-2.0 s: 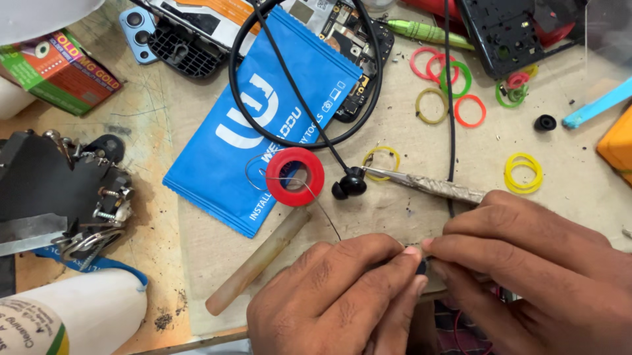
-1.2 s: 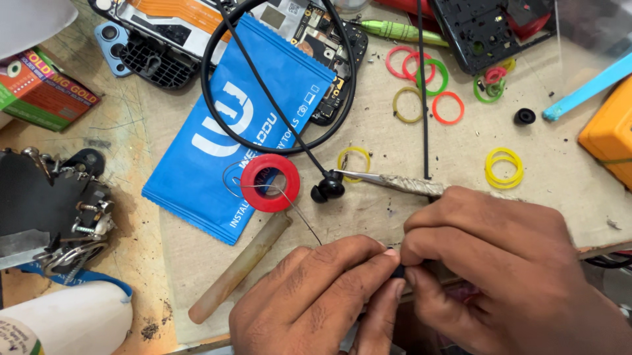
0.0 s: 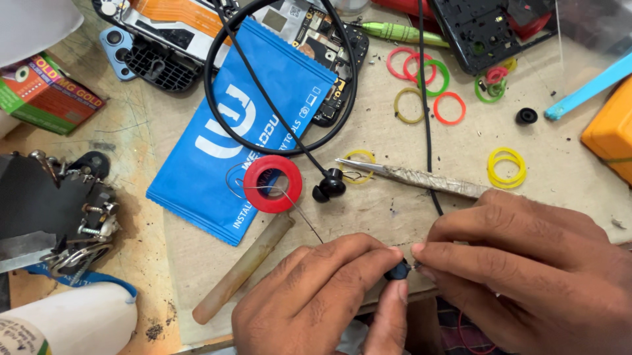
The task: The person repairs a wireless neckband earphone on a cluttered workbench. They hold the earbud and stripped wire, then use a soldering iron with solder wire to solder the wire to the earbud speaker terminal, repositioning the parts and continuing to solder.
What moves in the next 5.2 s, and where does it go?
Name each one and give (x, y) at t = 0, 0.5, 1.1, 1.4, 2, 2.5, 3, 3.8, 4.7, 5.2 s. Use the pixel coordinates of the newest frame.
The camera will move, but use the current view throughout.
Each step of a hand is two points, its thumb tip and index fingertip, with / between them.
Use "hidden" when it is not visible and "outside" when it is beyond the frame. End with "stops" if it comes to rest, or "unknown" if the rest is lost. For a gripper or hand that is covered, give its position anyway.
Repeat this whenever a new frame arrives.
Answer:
black earbud housing: (398, 270) (405, 274) (434, 293) (422, 284) (409, 274) (390, 255) (397, 261) stops
black neckband earphone with cable: (429, 150) (427, 149) (436, 151) (430, 150) (479, 138) stops
metal tweezers: (423, 179) (423, 179) (423, 179) (423, 179) (430, 183) (588, 166) (437, 291) (513, 318) (573, 172) (550, 200)
yellow rubber band: (358, 167) (358, 167) (358, 167) (358, 167) (358, 167) (528, 141) (461, 268) (487, 321) (508, 174) (497, 194)
left hand: (398, 284)/(390, 250) (409, 290)/(394, 259) (430, 304)/(418, 276) (422, 292)/(410, 271) (405, 289)/(400, 264) (388, 296)/(384, 287) (413, 306)/(395, 285) outside (427, 264)/(413, 229) (405, 283)/(399, 269)
right hand: (428, 264)/(425, 238) (436, 271)/(446, 252) (446, 296)/(446, 267) (454, 295)/(460, 276) (450, 207)/(454, 163) (559, 186)/(552, 148) (477, 297)/(479, 270) (507, 315)/(506, 282) (558, 185)/(554, 139) (540, 214)/(531, 174)

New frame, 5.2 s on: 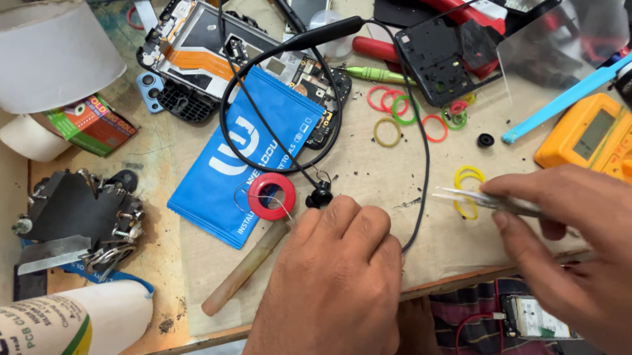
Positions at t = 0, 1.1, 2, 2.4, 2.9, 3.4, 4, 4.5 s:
black earbud housing: (373, 248) (373, 248) (373, 248) (377, 238) (373, 238) stops
metal tweezers: (509, 205) (450, 191) (446, 267) (408, 269) (463, 262) (433, 250) (422, 246) (421, 245)
yellow rubber band: (467, 202) (428, 205) (425, 187) stops
left hand: (385, 275)/(380, 264) (412, 256)/(396, 189) (349, 241)/(373, 189) (363, 260)/(374, 234) (368, 260)/(367, 236) (365, 257)/(372, 231) stops
right hand: (503, 218)/(492, 183) (464, 206)/(444, 168) (426, 272)/(410, 233) (405, 278)/(406, 247) (456, 273)/(444, 241) (445, 261)/(428, 227) (444, 257)/(424, 224) (439, 259)/(419, 228)

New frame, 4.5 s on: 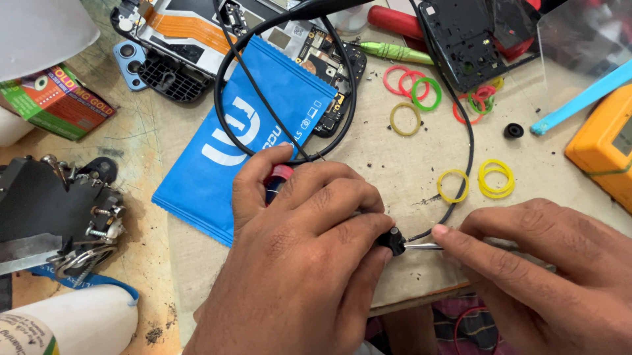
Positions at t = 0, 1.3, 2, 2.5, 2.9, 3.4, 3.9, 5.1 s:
black earbud housing: (393, 241) (394, 249) (412, 254) (401, 243) (393, 236) (383, 226) (398, 218) hidden
black neckband earphone with cable: (471, 143) (471, 143) (471, 143) (471, 143) (462, 123) (458, 125) (459, 129) (436, 134)
metal tweezers: (439, 247) (434, 245) (471, 217) (477, 183) (485, 180) (496, 176) stops
left hand: (380, 262)/(389, 239) (375, 271)/(390, 243) (413, 275)/(404, 231) (423, 271)/(415, 246) (409, 259)/(414, 228) (368, 251)/(370, 214) (386, 243)/(392, 223) (401, 244)/(398, 218)
right hand: (460, 263)/(442, 230) (467, 263)/(443, 230) (482, 221)/(472, 197) (463, 199)/(461, 156) (434, 236)/(442, 209) (419, 228)/(417, 208) (425, 241)/(430, 216) (414, 236)/(435, 219)

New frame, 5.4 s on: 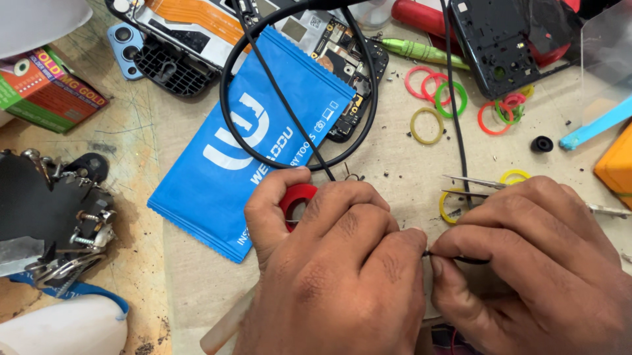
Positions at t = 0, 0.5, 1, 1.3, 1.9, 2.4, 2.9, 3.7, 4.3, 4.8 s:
black neckband earphone with cable: (462, 148) (477, 149) (476, 149) (469, 149) (469, 148) (477, 149) (487, 149) (495, 150) stops
left hand: (418, 264)/(416, 242) (412, 265)/(415, 235) (423, 275)/(414, 248) (424, 270)/(415, 250) (420, 278)/(409, 247) (416, 274)/(409, 253) (412, 273)/(417, 228) (417, 274)/(418, 248) (406, 268)/(418, 247) (409, 272)/(418, 244)
right hand: (424, 255)/(451, 240) (441, 256)/(447, 228) (445, 257)/(454, 241) (432, 256)/(454, 242) (426, 248)/(447, 239) (437, 258)/(443, 229) (444, 266)/(453, 231) (440, 248)/(454, 235) (434, 248)/(451, 238) (433, 253)/(444, 232)

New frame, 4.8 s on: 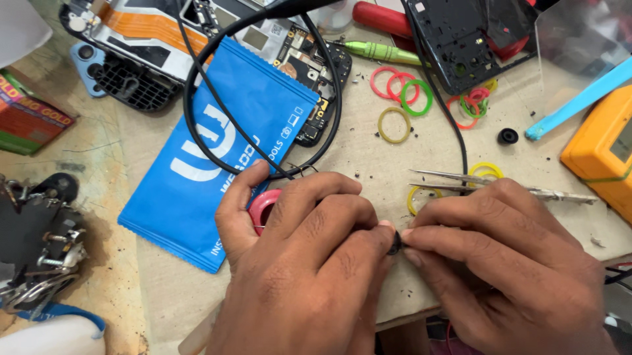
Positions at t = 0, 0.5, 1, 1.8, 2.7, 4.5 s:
black neckband earphone with cable: (462, 143) (460, 143) (461, 143) (463, 147) (464, 147) (464, 129)
left hand: (383, 269)/(390, 241) (382, 272)/(384, 234) (389, 270)/(393, 246) (393, 274)/(396, 252) (389, 274)/(393, 263) (281, 248)/(284, 236)
right hand: (410, 248)/(417, 227) (439, 262)/(449, 233) (426, 255)/(435, 238) (426, 258)/(433, 241) (426, 267)/(430, 241) unknown

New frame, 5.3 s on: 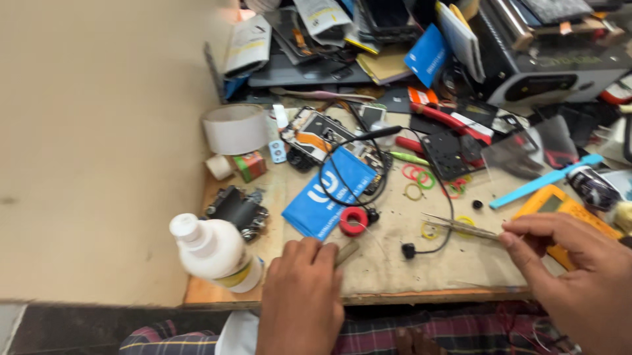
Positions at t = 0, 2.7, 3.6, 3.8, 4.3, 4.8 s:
translucent hot glue stick: (344, 253) (379, 267) (407, 310) (406, 318) (406, 315) (402, 311)
soldering iron: hidden hidden (529, 334) (529, 343) (518, 344) (512, 330)
left hand: (339, 275)/(337, 246) (374, 286)/(368, 269) (404, 327)/(391, 303) (402, 328)/(392, 309) (403, 332)/(389, 307) (410, 330)/(391, 311)
right hand: (507, 236)/(513, 222) (613, 250)/(614, 236) (580, 337)/(567, 335) (577, 326)/(562, 331) (570, 340)/(561, 334) (557, 331)/(553, 326)

